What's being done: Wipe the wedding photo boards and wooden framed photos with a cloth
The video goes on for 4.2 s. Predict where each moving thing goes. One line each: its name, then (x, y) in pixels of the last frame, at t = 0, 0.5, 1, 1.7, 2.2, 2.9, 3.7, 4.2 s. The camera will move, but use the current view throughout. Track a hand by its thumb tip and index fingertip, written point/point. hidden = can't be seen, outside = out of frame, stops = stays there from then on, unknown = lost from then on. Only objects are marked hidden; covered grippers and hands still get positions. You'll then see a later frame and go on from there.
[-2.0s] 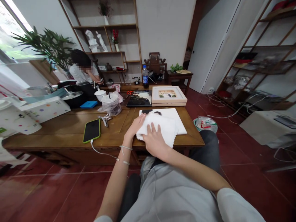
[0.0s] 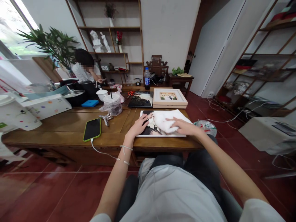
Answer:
white cloth: (169, 121) (169, 119) (168, 121) (174, 130) (167, 117) (168, 131) (166, 119) (166, 126)
right hand: (180, 130)/(168, 131) (176, 129)/(163, 129) (176, 132)/(163, 132) (178, 143)/(164, 142) (164, 126)/(158, 124) (161, 145)/(157, 144) (157, 128)/(154, 127) (159, 138)/(156, 136)

